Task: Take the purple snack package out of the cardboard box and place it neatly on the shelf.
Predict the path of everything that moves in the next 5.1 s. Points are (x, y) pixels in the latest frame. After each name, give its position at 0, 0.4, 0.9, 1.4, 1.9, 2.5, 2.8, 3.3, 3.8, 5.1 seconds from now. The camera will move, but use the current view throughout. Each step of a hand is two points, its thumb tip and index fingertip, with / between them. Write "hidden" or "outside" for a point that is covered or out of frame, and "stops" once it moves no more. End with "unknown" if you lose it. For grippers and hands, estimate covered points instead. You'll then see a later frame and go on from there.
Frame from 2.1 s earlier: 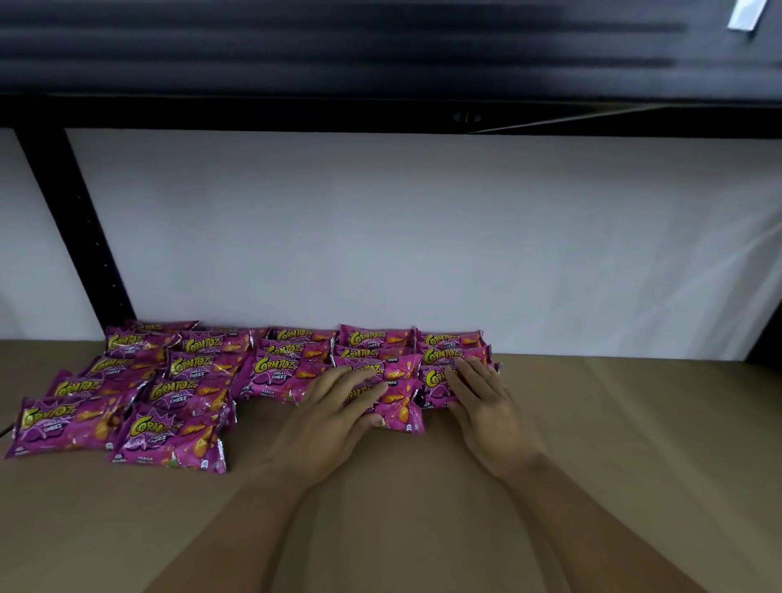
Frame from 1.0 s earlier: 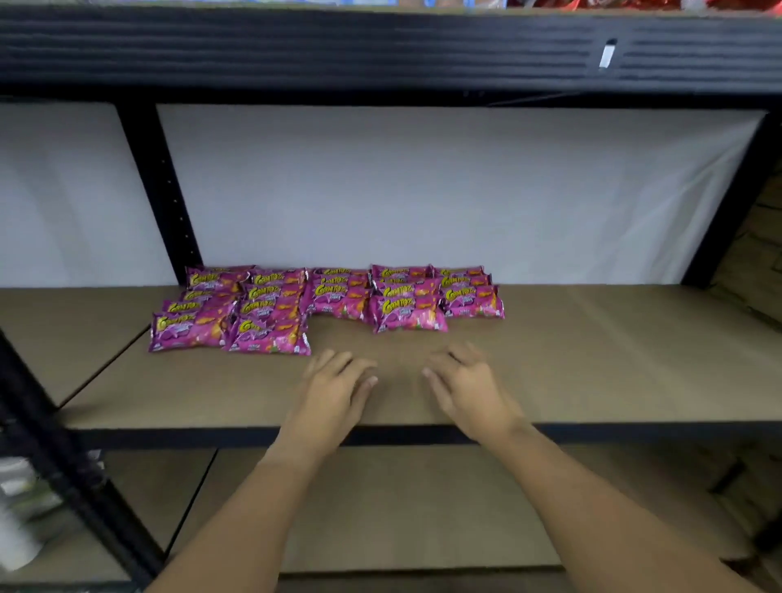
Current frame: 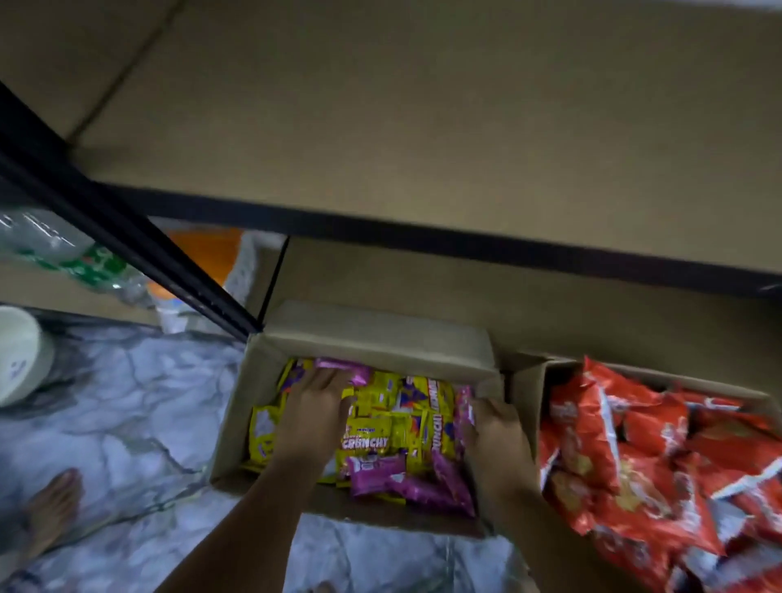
purple snack packet: (340, 370) (344, 374) (348, 375) (352, 407) (354, 409) (354, 408) (387, 365) hidden hidden hidden
purple snack packet: (464, 413) (458, 405) (459, 406) (434, 416) (425, 423) (421, 411) (470, 376) hidden hidden hidden
left hand: (347, 416)/(349, 386) (350, 398)/(348, 375) (335, 389)/(349, 369) (340, 411)/(353, 387) (360, 424)/(348, 400) (356, 428)/(348, 394) (394, 391)/(376, 339) unknown
right hand: (471, 421)/(466, 409) (446, 438)/(463, 401) (448, 442)/(459, 397) (435, 426)/(430, 406) (447, 445)/(437, 419) (430, 447)/(431, 402) (471, 415)/(485, 352) unknown

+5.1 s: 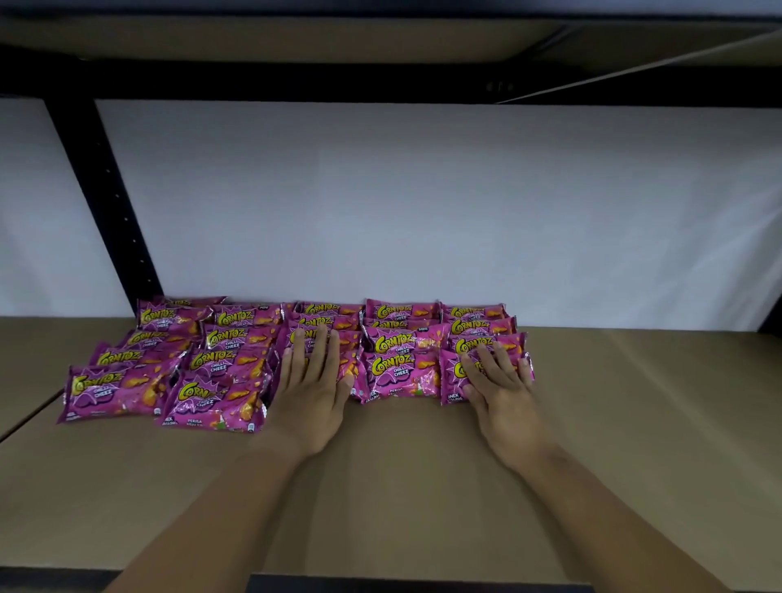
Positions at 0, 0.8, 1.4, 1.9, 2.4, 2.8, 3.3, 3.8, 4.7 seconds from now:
left hand: (347, 376)/(330, 332) (327, 441)/(333, 408) outside outside outside outside outside outside outside
right hand: (469, 384)/(464, 356) (439, 439)/(445, 406) outside outside outside outside outside outside outside

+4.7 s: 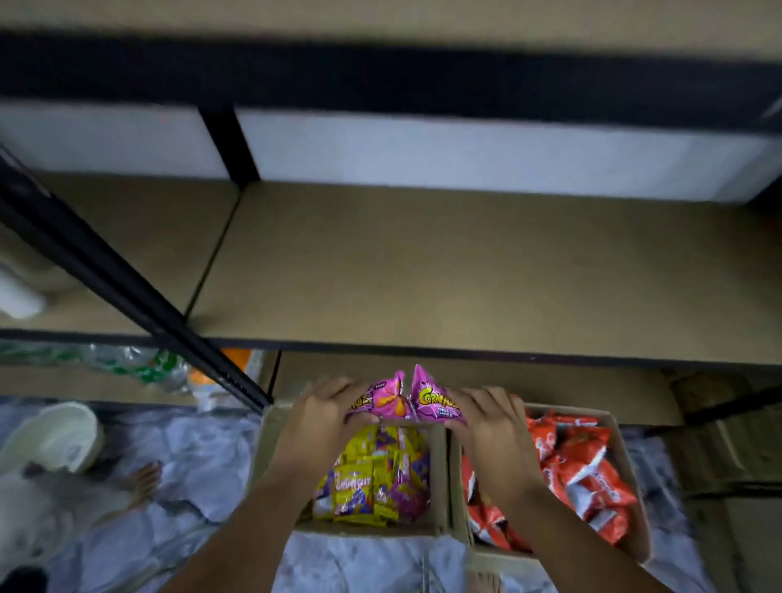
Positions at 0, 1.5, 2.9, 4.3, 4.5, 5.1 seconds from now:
purple snack packet: (379, 400) outside outside stops
purple snack packet: (435, 399) outside outside stops
purple snack packet: (412, 495) hidden hidden (397, 490) (396, 491) (406, 458)
left hand: (379, 418)/(370, 391) outside outside (362, 487)/(363, 465) (364, 486)/(364, 462) (368, 459)/(367, 430)
right hand: (448, 422)/(450, 395) outside outside (402, 499)/(407, 481) (410, 488)/(407, 477) (433, 471)/(420, 454)

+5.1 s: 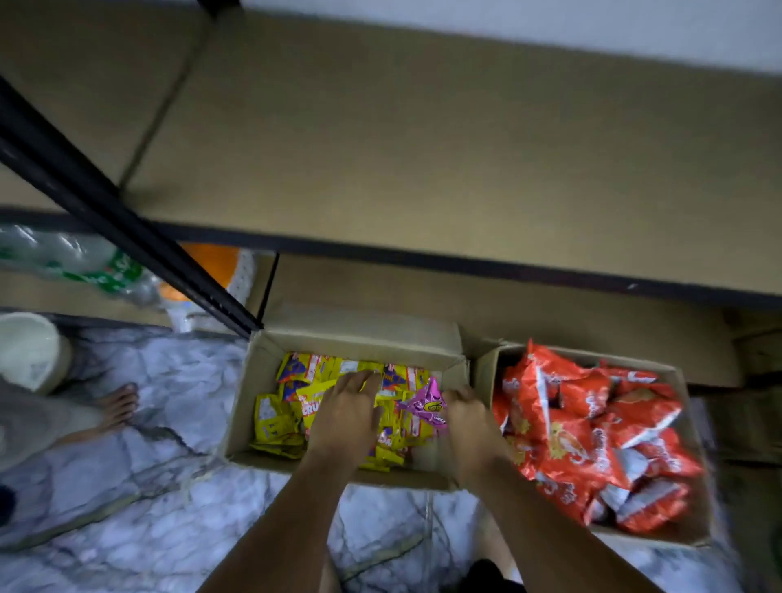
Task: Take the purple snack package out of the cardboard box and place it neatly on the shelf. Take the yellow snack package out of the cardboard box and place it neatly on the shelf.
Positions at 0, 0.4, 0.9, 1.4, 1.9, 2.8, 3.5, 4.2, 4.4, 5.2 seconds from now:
purple snack packet: (426, 405) (538, 294) hidden hidden hidden hidden hidden hidden hidden hidden
left hand: (379, 403)/(379, 368) (470, 278)/(474, 203) unknown
right hand: (463, 423)/(445, 401) (634, 351)/(569, 262) unknown

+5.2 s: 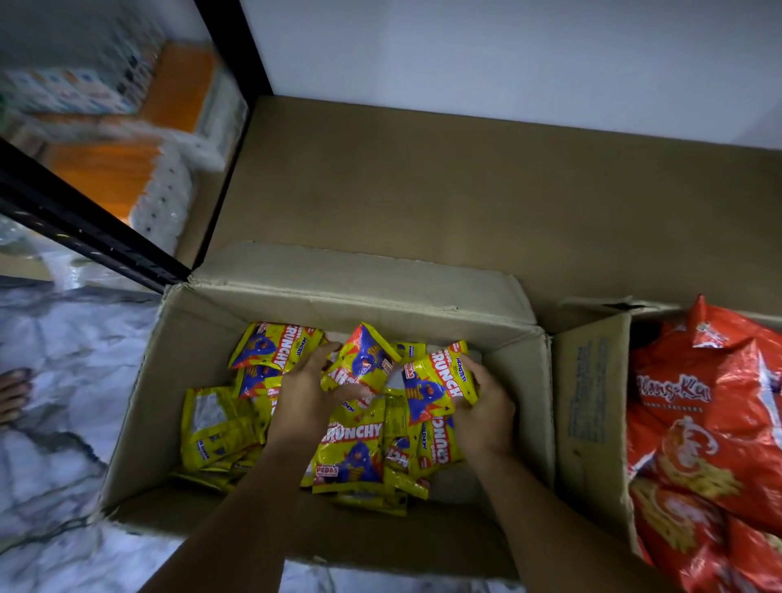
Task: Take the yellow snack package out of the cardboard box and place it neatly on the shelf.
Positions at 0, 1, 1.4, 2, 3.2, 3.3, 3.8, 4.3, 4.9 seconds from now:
yellow snack packet: (362, 361) (388, 370) hidden hidden hidden hidden hidden hidden hidden
yellow snack packet: (439, 381) (490, 417) hidden hidden hidden hidden hidden hidden hidden
left hand: (368, 388)/(344, 348) (378, 368)/(363, 358) unknown
right hand: (459, 400)/(461, 356) (507, 404)/(515, 355) unknown

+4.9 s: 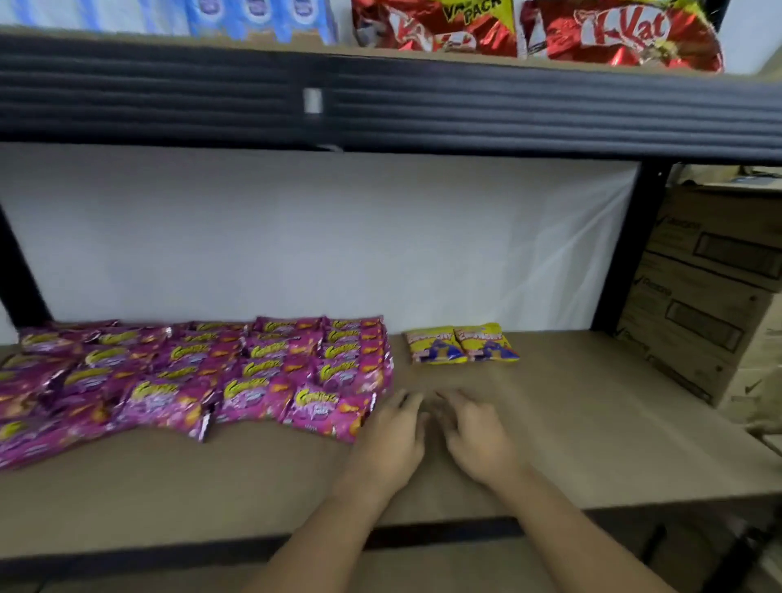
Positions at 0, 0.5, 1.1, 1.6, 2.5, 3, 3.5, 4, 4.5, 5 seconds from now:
yellow snack packet: outside outside outside outside outside outside outside (263, 566) (483, 375) (459, 350)
yellow snack packet: outside outside outside outside outside outside outside (381, 589) (546, 398) (509, 351)
left hand: (420, 412)/(424, 394) (242, 561)/(260, 543) outside outside outside outside outside (312, 546)/(307, 486) (470, 386)/(461, 358) (435, 355)/(430, 333)
right hand: (441, 414)/(433, 396) (300, 571)/(297, 544) outside outside outside outside outside (434, 545)/(465, 473) (560, 387)/(566, 355) (513, 339)/(519, 317)

